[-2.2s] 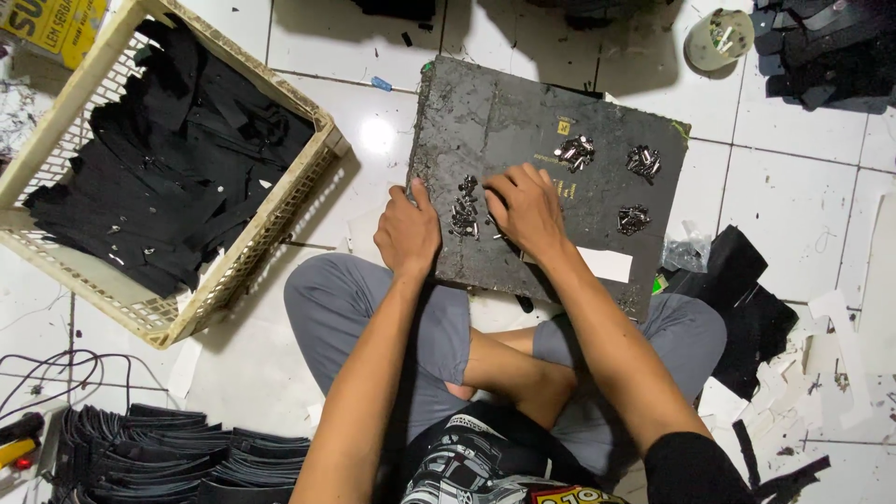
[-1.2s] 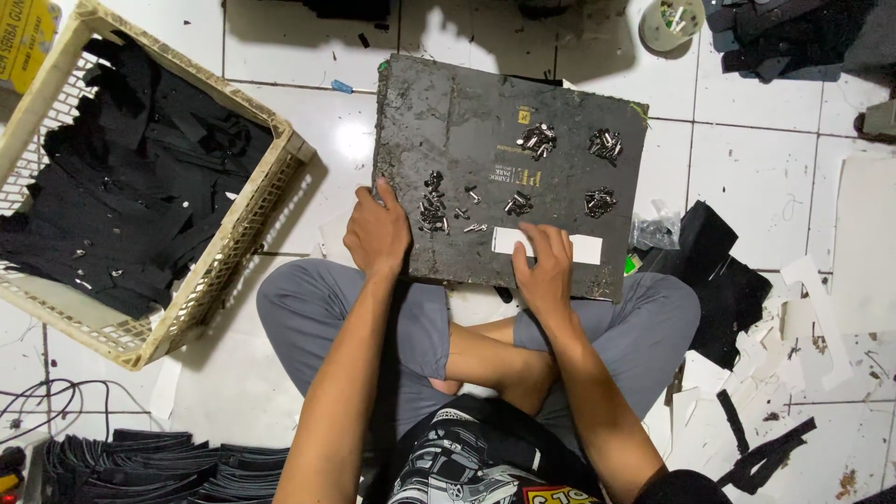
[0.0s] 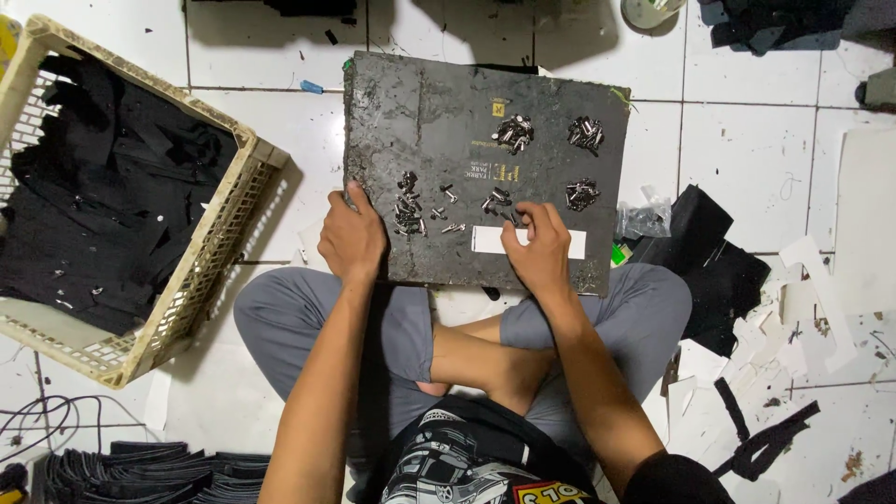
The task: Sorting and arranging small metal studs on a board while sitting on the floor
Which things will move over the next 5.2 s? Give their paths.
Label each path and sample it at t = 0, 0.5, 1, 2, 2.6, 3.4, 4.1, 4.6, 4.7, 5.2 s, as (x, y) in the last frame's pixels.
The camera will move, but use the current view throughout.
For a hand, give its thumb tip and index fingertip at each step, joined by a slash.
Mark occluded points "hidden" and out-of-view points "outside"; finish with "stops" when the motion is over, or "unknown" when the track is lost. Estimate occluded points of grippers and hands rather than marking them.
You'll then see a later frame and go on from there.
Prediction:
right hand: (508, 224)/(516, 213) (509, 210)/(505, 202) (499, 211)/(502, 197) (434, 220)/(436, 204) (452, 195)/(454, 191) (424, 232)/(433, 229) (422, 243)/(425, 234) (436, 229)/(435, 219) (421, 229)/(418, 212) (433, 225)/(430, 217)

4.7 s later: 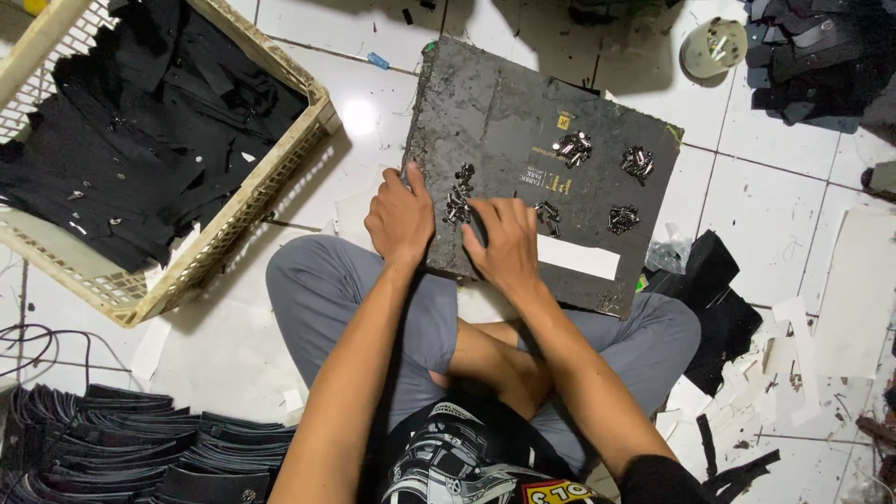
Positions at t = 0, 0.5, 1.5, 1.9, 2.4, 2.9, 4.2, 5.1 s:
small pile of metal studs: (547, 216) (547, 216) (547, 216) (519, 217) (524, 214) (530, 211) hidden (556, 210)
right hand: (468, 226)/(471, 209) (479, 224)/(479, 216) (479, 210)/(488, 201) (532, 218)/(551, 202) (501, 206)/(512, 179) (504, 239)/(530, 201) (541, 213)/(543, 206) (481, 237)/(464, 221)

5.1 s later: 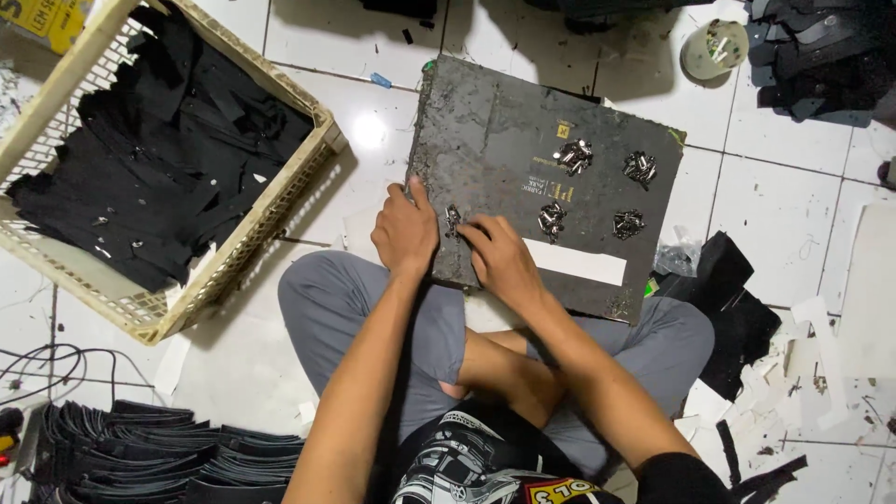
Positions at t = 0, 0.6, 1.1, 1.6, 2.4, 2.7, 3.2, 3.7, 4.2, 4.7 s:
loose bunch of small metal studs: (454, 221) (469, 235) (461, 231) stops
right hand: (478, 247)/(459, 232) (511, 262)/(511, 249) (505, 252)/(509, 247) (482, 260)/(489, 254) (481, 262)/(487, 254) (482, 268)/(488, 253) (511, 264)/(504, 237) (514, 255)/(509, 239) (509, 253)/(511, 244) (508, 240)/(512, 235)

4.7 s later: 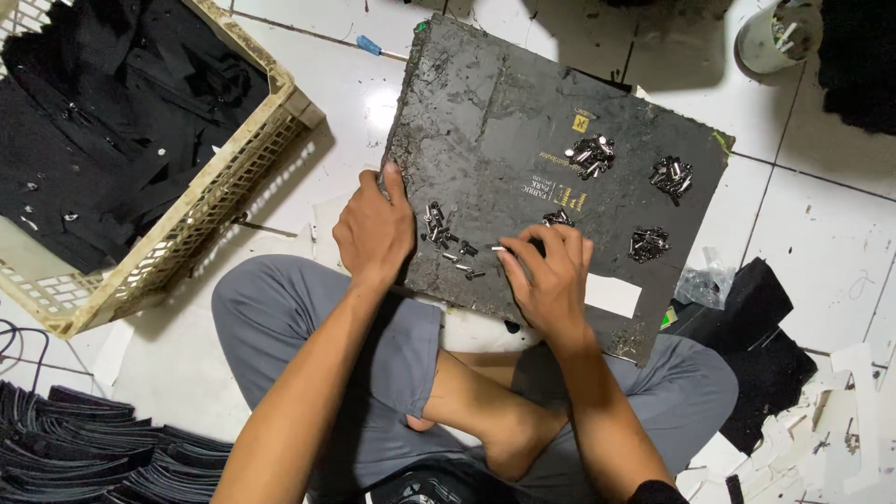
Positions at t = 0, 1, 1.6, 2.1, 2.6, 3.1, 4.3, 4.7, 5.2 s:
right hand: (498, 249)/(503, 244) (466, 277)/(469, 268) (473, 266)/(474, 265) (473, 269)/(474, 267) (484, 265)/(472, 256) (499, 201)/(487, 188) (465, 264)/(462, 255) (505, 156)/(504, 148) (456, 250)/(451, 223)

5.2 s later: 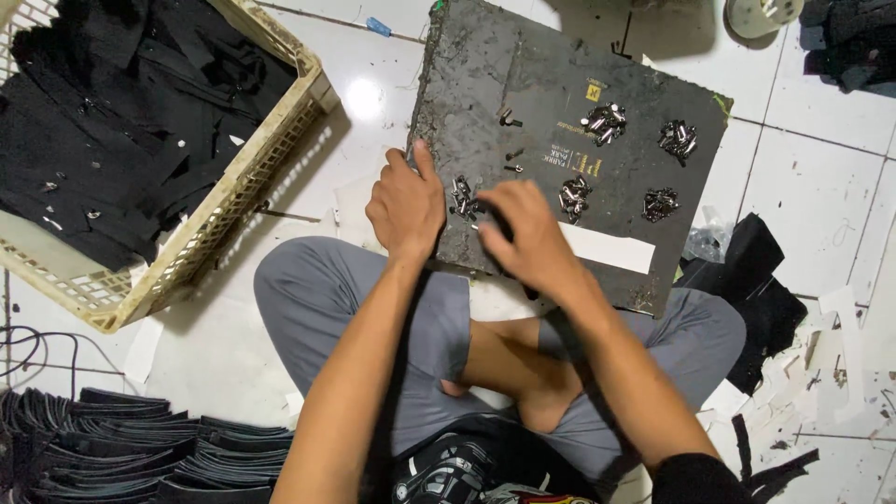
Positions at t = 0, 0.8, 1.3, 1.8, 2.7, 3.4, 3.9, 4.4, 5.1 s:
right hand: (484, 222)/(479, 196) (479, 229)/(485, 224) (482, 235)/(493, 233) (477, 154)/(491, 147) (472, 232)/(469, 212) (466, 234)/(469, 226) (493, 241)/(489, 230) (505, 240)/(497, 238) (468, 208)/(465, 186)

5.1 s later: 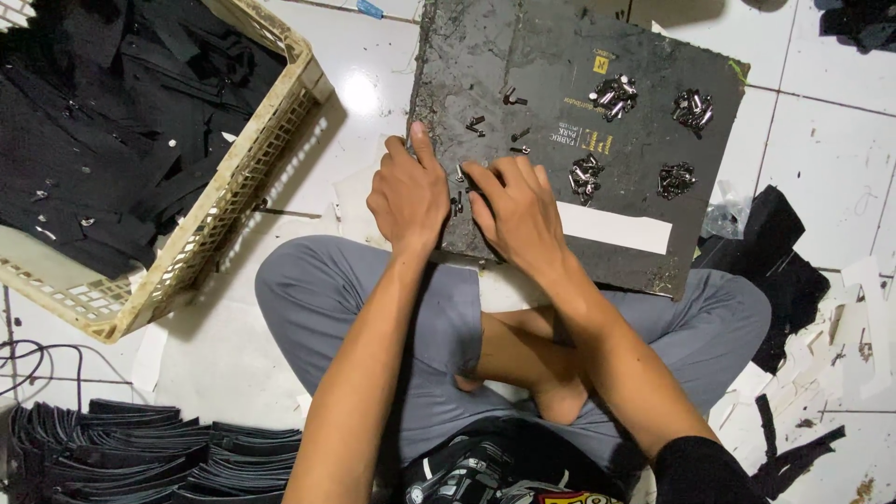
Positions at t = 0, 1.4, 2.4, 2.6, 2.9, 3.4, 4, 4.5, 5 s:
dark grey board with white label: (571, 134) (571, 134) (582, 145) (584, 148) (586, 149) (591, 148) (588, 160) stops
left hand: (417, 129)/(406, 151) (416, 127)/(406, 150) (530, 250)/(537, 239) (510, 222)/(515, 213) (502, 224)/(507, 214) (488, 190)/(488, 179) (516, 139)/(517, 127) (546, 141)/(545, 131) (563, 199)/(553, 183)
right hand: (471, 194)/(467, 170) (576, 209)/(566, 195) (613, 255)/(614, 247) (612, 256)/(615, 250) (620, 255)/(618, 252) (635, 256)/(620, 253) stops

